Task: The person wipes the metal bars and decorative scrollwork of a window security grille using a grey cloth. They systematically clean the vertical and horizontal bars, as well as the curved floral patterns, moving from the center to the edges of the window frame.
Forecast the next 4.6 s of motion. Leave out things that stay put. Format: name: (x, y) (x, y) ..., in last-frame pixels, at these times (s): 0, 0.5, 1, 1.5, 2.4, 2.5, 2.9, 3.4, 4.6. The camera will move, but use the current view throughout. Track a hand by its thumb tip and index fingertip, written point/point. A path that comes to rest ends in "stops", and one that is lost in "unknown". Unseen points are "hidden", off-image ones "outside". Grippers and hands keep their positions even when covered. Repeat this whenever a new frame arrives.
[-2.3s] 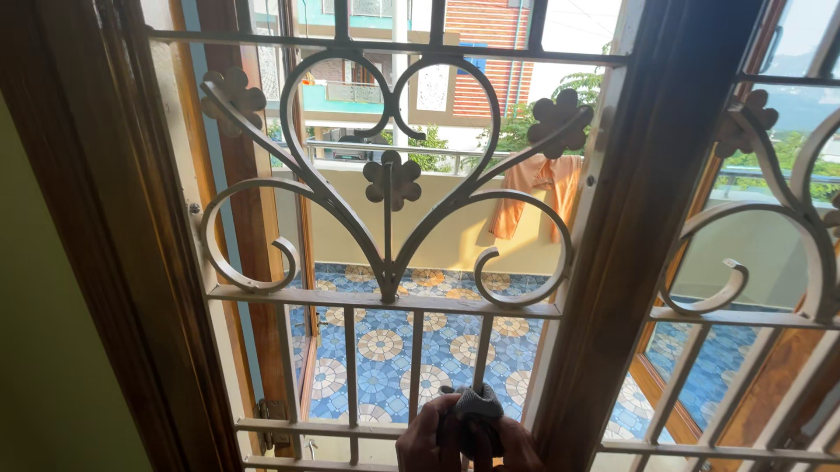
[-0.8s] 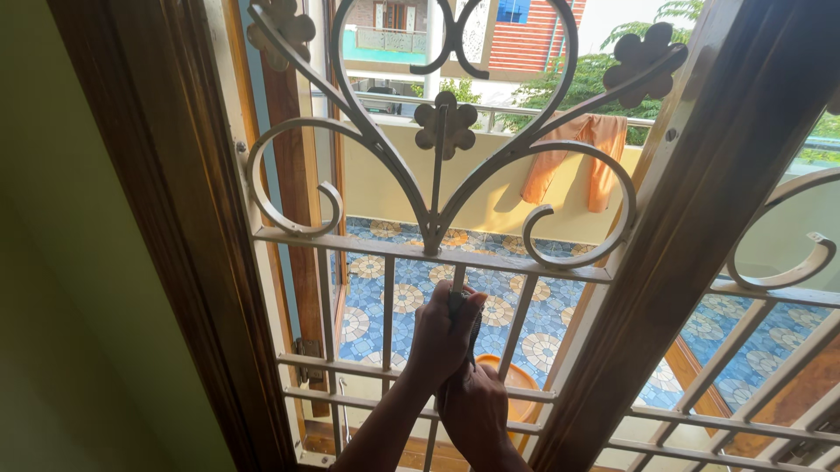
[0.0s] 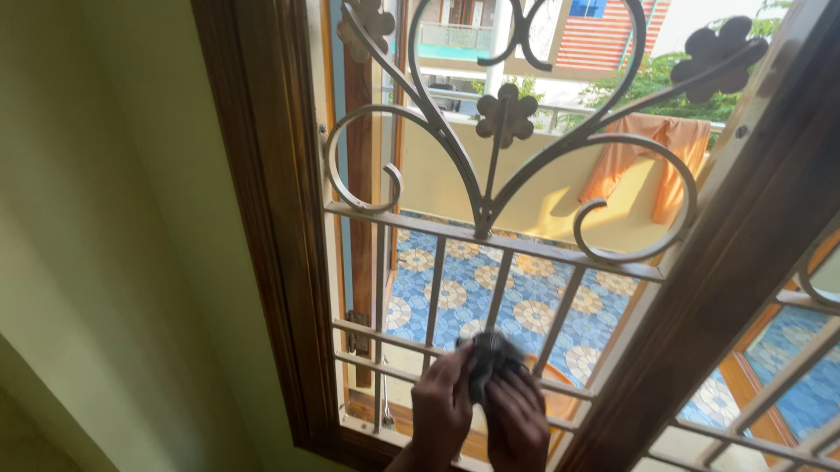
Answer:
grey cleaning cloth: (488, 361) (464, 260) (459, 312) (458, 329) (397, 255) (396, 263) (381, 295) (399, 309) (515, 347)
left hand: (466, 368)/(466, 344) (456, 247)/(460, 247) (445, 270)/(463, 274) (440, 316)/(440, 299) (384, 232)/(385, 227) (384, 227)/(393, 231) (386, 267)/(392, 263) (382, 288)/(383, 289) (516, 348)/(488, 321)
right hand: (479, 395)/(487, 371) (428, 326)/(439, 290) (431, 339)/(440, 337) (431, 362)/(440, 348) (379, 302)/(389, 278) (379, 298)/(387, 288) (380, 335)/(382, 343) (385, 344)/(383, 319) (547, 348)/(568, 334)

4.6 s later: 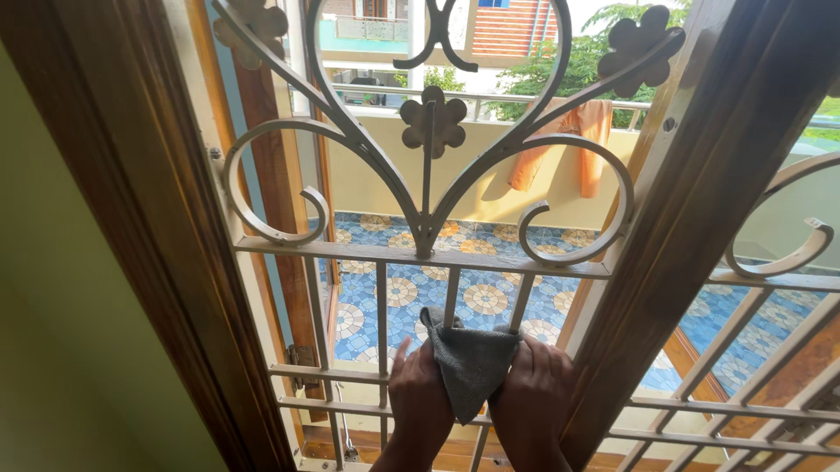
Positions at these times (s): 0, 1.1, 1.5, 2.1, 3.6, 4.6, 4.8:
grey cleaning cloth: (467, 363) (572, 409) (630, 331) (579, 406) (503, 375) (430, 382) (391, 379)
left hand: (468, 364)/(435, 339) (550, 426)/(550, 403) (570, 355)/(570, 316) (533, 429)/(535, 409) (500, 397)/(500, 378) (418, 404)/(420, 385) (371, 404)/(375, 381)
right hand: (500, 358)/(519, 340) (615, 421)/(634, 408) (573, 358)/(622, 330) (533, 422)/(562, 405) (525, 400)/(519, 382) (439, 407)/(436, 393) (400, 401)/(394, 385)

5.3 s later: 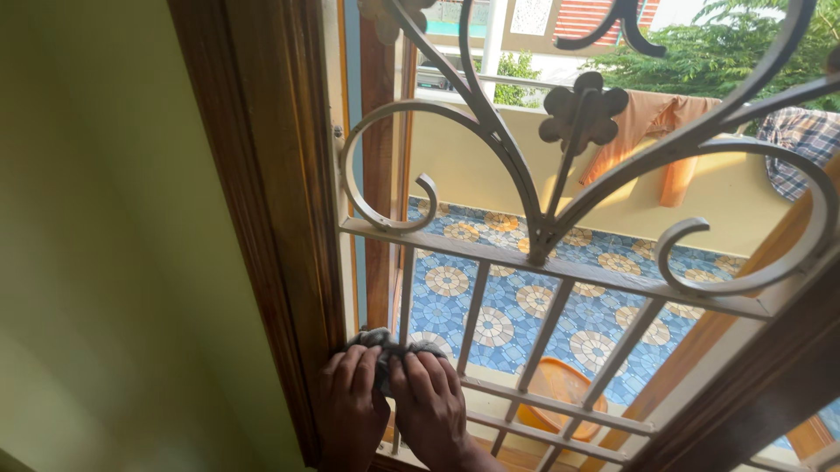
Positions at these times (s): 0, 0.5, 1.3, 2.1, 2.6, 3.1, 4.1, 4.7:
grey cleaning cloth: (390, 351) (419, 360) (624, 450) (567, 431) (565, 431) (505, 397) (490, 441) (451, 398)
left hand: (375, 368)/(371, 347) (412, 384)/(412, 366) outside/(626, 457) (556, 433)/(552, 407) (538, 455)/(535, 447) (500, 405)/(493, 384) (473, 452)/(472, 444) (447, 414)/(443, 401)
right hand: (402, 383)/(395, 357) (429, 398)/(432, 388) outside (560, 438)/(572, 421) (576, 459)/(578, 452) (502, 425)/(512, 405) outside/(496, 465) (450, 433)/(458, 410)

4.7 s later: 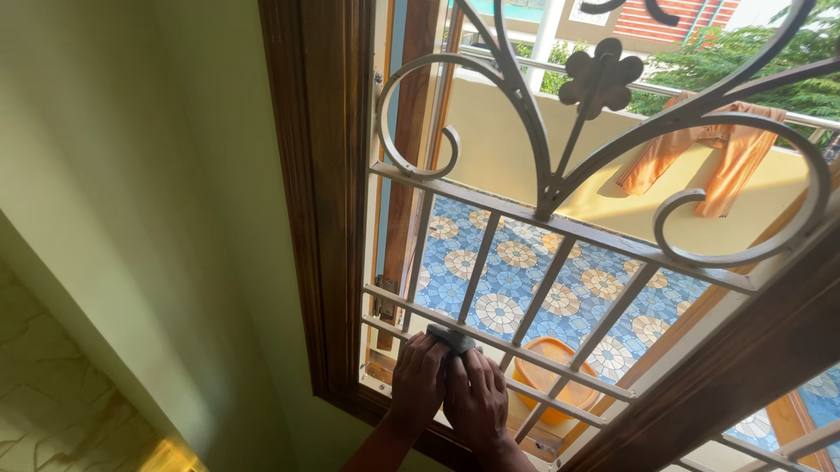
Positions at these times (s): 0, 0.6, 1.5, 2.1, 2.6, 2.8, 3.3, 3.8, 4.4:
grey cleaning cloth: (451, 341) (426, 386) (400, 312) (402, 324) (525, 389) (577, 360) (603, 372) (591, 375) (585, 372)
left hand: (446, 353)/(444, 341) (408, 392)/(408, 387) (401, 317)/(393, 305) (402, 335)/(398, 325) (502, 394)/(492, 383) (566, 378)/(559, 357) (577, 357)/(561, 339) (566, 362)/(550, 347) (565, 364)/(557, 343)
right hand: (447, 370)/(455, 351) (449, 410)/(443, 401) (416, 346)/(411, 324) (426, 367)/(420, 351) (566, 426)/(557, 407) (585, 404)/(602, 385) (598, 418)/(613, 398) (520, 380)/(534, 352) (591, 387)/(617, 357)

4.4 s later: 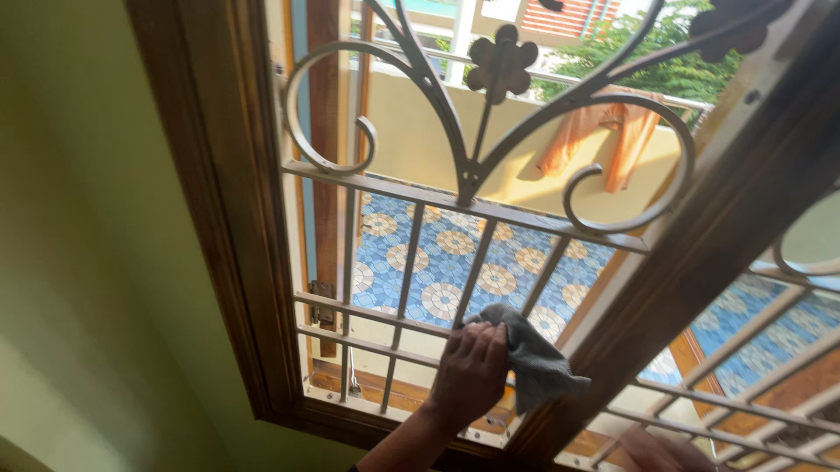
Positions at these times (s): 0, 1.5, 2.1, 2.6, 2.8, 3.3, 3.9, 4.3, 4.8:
grey cleaning cloth: (532, 357) (537, 371) (615, 289) (572, 351) (565, 385) (610, 407) (660, 372) (625, 394) (747, 381)
left hand: (511, 351)/(502, 331) (539, 370)/(525, 353) (599, 313)/(590, 272) (555, 374)/(541, 329) (549, 394)/(560, 357) (594, 422)/(587, 393) (634, 397)/(650, 380) (592, 427)/(602, 414) (709, 406)/(725, 377)
right hand: (538, 372)/(560, 338) (527, 383)/(549, 371) (616, 306)/(654, 273) (560, 371)/(590, 346) (549, 404)/(567, 383) (633, 423)/(647, 411) (644, 374)/(637, 357) (633, 408)/(643, 384) (750, 399)/(800, 394)

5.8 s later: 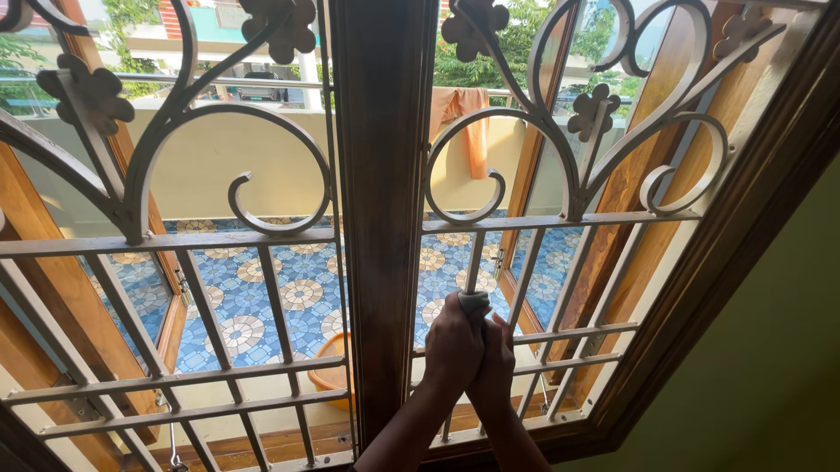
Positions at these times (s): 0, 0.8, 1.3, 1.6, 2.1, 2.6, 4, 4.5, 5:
grey cleaning cloth: (475, 312) (424, 362) (403, 409) outside (478, 384) (479, 381) (526, 287) (520, 333) (559, 283)
left hand: (479, 307)/(472, 302) (402, 377)/(391, 352) (378, 436)/(378, 413) outside/(380, 465) (442, 409)/(445, 375) (450, 402)/(456, 378) (506, 327)/(510, 294) (505, 365)/(514, 344) (514, 297)/(525, 283)
right hand: (455, 340)/(475, 325) (453, 367)/(463, 356) (395, 433)/(409, 409) outside/(407, 468) (464, 391)/(477, 377) (486, 390)/(488, 380) (515, 293)/(525, 281) (507, 343)/(518, 332) (539, 282)/(588, 265)

